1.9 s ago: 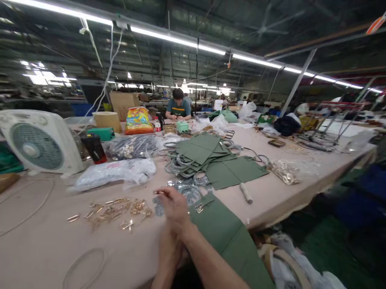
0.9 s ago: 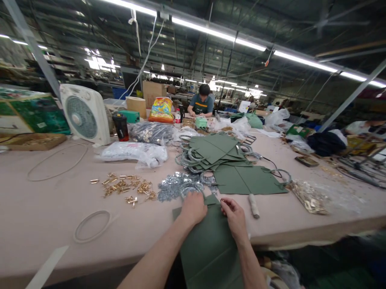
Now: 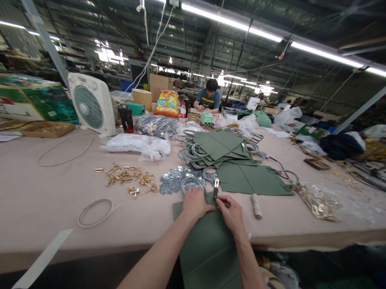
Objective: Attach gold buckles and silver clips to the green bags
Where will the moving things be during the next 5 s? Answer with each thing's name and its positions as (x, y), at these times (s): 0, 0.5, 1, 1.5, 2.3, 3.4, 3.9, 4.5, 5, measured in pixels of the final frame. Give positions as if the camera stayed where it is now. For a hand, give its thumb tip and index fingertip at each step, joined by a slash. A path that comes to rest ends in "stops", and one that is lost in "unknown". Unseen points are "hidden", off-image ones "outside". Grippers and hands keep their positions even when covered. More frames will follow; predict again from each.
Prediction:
small gold buckle: hidden hidden hidden hidden hidden (185, 197) (181, 202) (177, 198) (186, 201)
left hand: (216, 208)/(203, 194) (216, 207)/(204, 195) (215, 208)/(205, 194) (214, 208)/(205, 195) (215, 209)/(205, 196) (196, 201)/(194, 191) (184, 205)/(185, 199) (189, 198)/(188, 197) (188, 201)/(186, 198)
right hand: (218, 199)/(217, 199) (218, 199)/(217, 198) (218, 200)/(217, 199) (217, 201)/(215, 199) (217, 195)/(218, 192) (224, 192)/(222, 197) (227, 191)/(225, 200) (229, 192)/(226, 194) (229, 193)/(227, 192)

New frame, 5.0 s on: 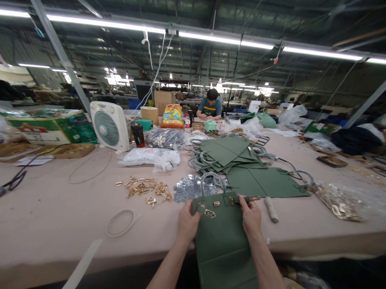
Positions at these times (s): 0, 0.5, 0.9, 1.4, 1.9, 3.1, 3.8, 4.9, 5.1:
green bag panel with handle and beige lining: (221, 245) (221, 251) (241, 253) (288, 262) (244, 259) (227, 255) (225, 254) (223, 250) (222, 250)
small gold buckle: (232, 201) (232, 202) (232, 209) hidden hidden hidden hidden hidden hidden
small gold buckle: (201, 206) (200, 210) (207, 215) hidden hidden hidden hidden hidden hidden
left hand: (203, 206)/(201, 204) (199, 206)/(200, 211) (207, 220)/(207, 213) (212, 221)/(212, 213) (209, 240)/(213, 219) (220, 222)/(218, 212) (217, 210)/(217, 212) (213, 206)/(214, 209) (213, 205)/(214, 209)
right hand: (241, 196)/(239, 196) (219, 226)/(222, 213) (208, 234)/(210, 211) (307, 250)/(304, 219) unknown

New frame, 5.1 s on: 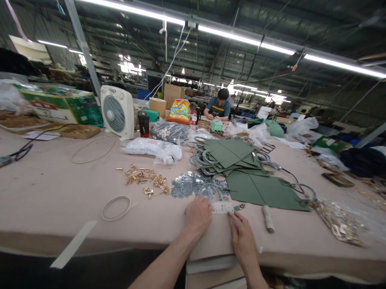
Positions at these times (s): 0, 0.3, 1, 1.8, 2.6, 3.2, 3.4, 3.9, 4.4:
flat silver clip: hidden hidden hidden (209, 191) (213, 209) stops
left hand: (210, 205)/(211, 209) (214, 216)/(213, 207) (218, 225)/(214, 207) stops
right hand: (233, 222)/(229, 214) (234, 222)/(232, 211) (218, 193)/(216, 191) (209, 189)/(210, 191) (217, 208)/(213, 210) (216, 208)/(213, 211) (216, 208)/(213, 208) (212, 196)/(211, 197) (211, 198)/(212, 199)

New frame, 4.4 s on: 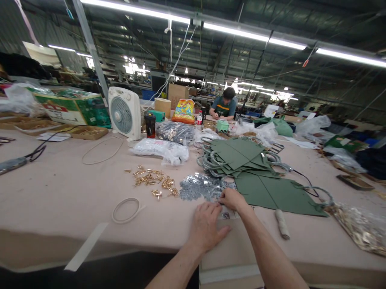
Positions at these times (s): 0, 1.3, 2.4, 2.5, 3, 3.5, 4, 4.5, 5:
flat silver clip: (220, 201) (256, 210) (249, 218) (248, 217) (248, 217) (246, 215) (244, 214) stops
left hand: (230, 229)/(225, 211) (227, 226)/(225, 208) (247, 219)/(243, 215) (247, 219)/(244, 216) (246, 217)/(244, 217) (248, 222)/(242, 215) (246, 221)/(241, 214) (246, 225)/(243, 214) (214, 228)/(214, 214)
right hand: (221, 201)/(221, 202) (261, 209)/(257, 207) (253, 216)/(249, 216) (253, 217)/(248, 217) (253, 216)/(249, 216) (251, 213)/(249, 216) (245, 211)/(243, 214) (246, 214)/(244, 211) (247, 214)/(245, 212)

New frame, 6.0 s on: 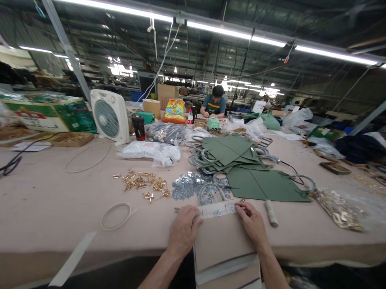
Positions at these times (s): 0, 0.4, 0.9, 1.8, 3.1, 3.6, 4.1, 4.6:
right hand: (238, 207)/(236, 206) (240, 205)/(238, 202) (213, 194)/(210, 196) (211, 180)/(207, 180) (214, 193)/(212, 191) (216, 195)/(212, 191) stops

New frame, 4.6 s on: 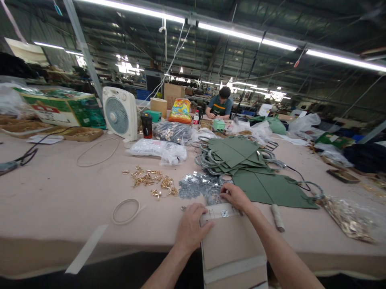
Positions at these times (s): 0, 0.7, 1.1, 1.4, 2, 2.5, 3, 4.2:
green bag panel with handle and beige lining: (232, 252) (231, 258) (230, 256) (230, 256) (232, 254) (230, 258) (228, 259) (235, 253)
flat silver clip: (221, 192) (205, 215) (204, 216) (204, 216) (206, 217) (204, 216) (203, 216) (208, 216)
left hand: (210, 224)/(209, 213) (211, 224)/(209, 214) (211, 223)/(208, 214) (211, 222)/(208, 213) (210, 222)/(208, 210) (215, 225)/(223, 216) (231, 226)/(239, 215) (242, 224)/(245, 214)
right hand: (222, 195)/(222, 193) (209, 214)/(209, 216) (209, 213)/(208, 215) (208, 212)/(207, 214) (251, 208)/(247, 206) (249, 215)/(246, 215) (251, 215)/(248, 212) unknown

